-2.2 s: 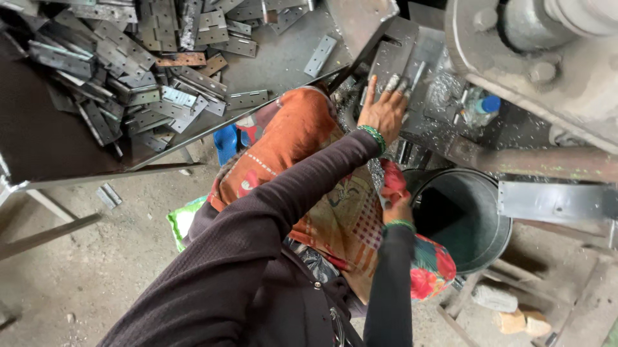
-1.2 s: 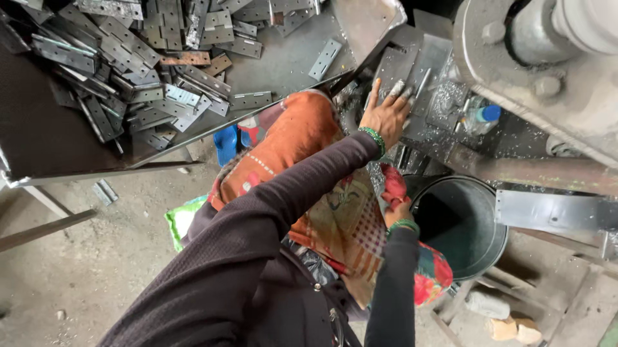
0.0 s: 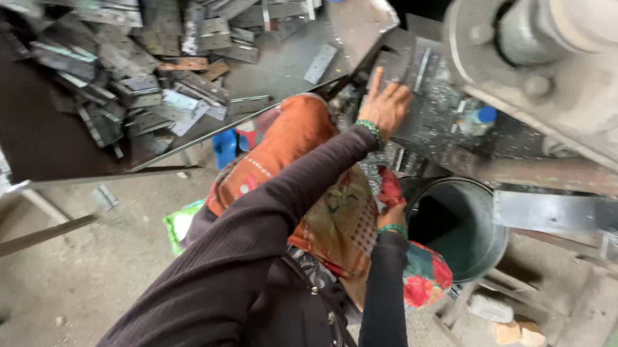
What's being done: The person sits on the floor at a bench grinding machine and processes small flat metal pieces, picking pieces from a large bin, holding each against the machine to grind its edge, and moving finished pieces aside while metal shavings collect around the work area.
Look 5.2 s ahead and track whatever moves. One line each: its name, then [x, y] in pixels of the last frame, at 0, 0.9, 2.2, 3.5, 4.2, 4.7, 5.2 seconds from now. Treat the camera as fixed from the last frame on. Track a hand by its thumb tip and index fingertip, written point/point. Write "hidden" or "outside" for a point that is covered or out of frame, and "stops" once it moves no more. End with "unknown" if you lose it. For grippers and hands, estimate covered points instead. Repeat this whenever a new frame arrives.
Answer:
steel hinge: [249, 104] [249, 104] [263, 68] stops
left hand: [405, 108]/[411, 93] [253, 96]/[253, 81] [263, 80]/[260, 67] [265, 77]/[261, 68] [266, 79]/[262, 68] [265, 81]/[261, 72] [263, 83]/[256, 70]

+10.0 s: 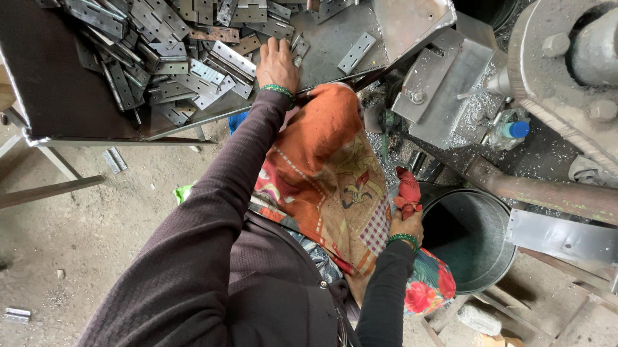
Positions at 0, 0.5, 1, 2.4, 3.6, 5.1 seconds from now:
steel hinge: [299, 48] [301, 49] [312, 41] [431, 112] [429, 104] [436, 102]
left hand: [289, 66]/[284, 46] [297, 73]/[289, 53] [306, 55]/[305, 43] [431, 130]/[427, 103] [421, 130]/[434, 110] [433, 131]/[440, 105]
right hand: [396, 212]/[416, 207] [398, 209]/[417, 207] [400, 206]/[420, 204] [401, 208]/[421, 205] [403, 208]/[423, 200] [405, 212]/[428, 200]

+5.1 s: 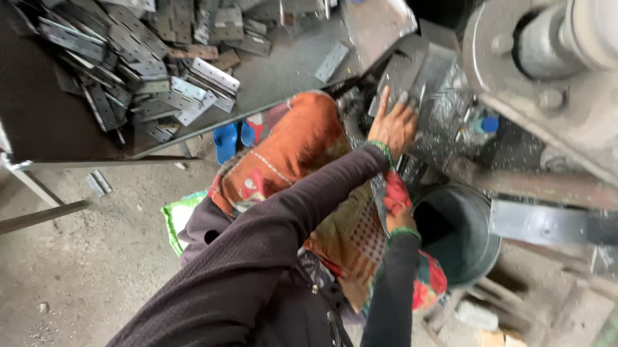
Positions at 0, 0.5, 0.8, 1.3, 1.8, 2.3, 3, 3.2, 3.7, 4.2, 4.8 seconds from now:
right hand: [390, 213]/[412, 200] [389, 210]/[409, 198] [393, 215]/[410, 204] [393, 214]/[410, 203] [389, 211]/[411, 200] [388, 209]/[411, 195] [389, 208]/[411, 199] [389, 211]/[410, 200] [390, 212]/[407, 201] [385, 208]/[391, 195] [391, 209]/[408, 198]

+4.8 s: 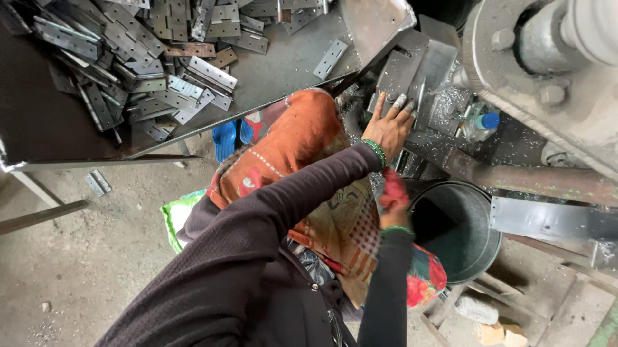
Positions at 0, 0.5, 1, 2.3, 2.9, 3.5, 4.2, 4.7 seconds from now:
steel hinge: [406, 108] [408, 102] [407, 100] [405, 101] [405, 101] [408, 92] [408, 93] [409, 99]
left hand: [407, 131]/[412, 112] [411, 137]/[414, 108] [411, 128]/[413, 107] [403, 126]/[411, 106] [408, 127]/[415, 100] [404, 117]/[412, 97] [411, 114]/[415, 96] [402, 121]/[414, 102]

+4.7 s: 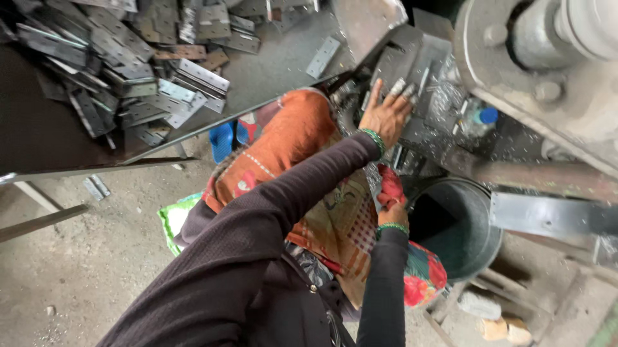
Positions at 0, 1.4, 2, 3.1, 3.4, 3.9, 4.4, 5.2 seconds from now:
right hand: [387, 204]/[407, 195] [381, 199]/[386, 188] [387, 205]/[407, 196] [382, 205]/[407, 192] [388, 206]/[411, 192] [390, 205]/[412, 193] [383, 201]/[401, 190] [382, 204]/[407, 192]

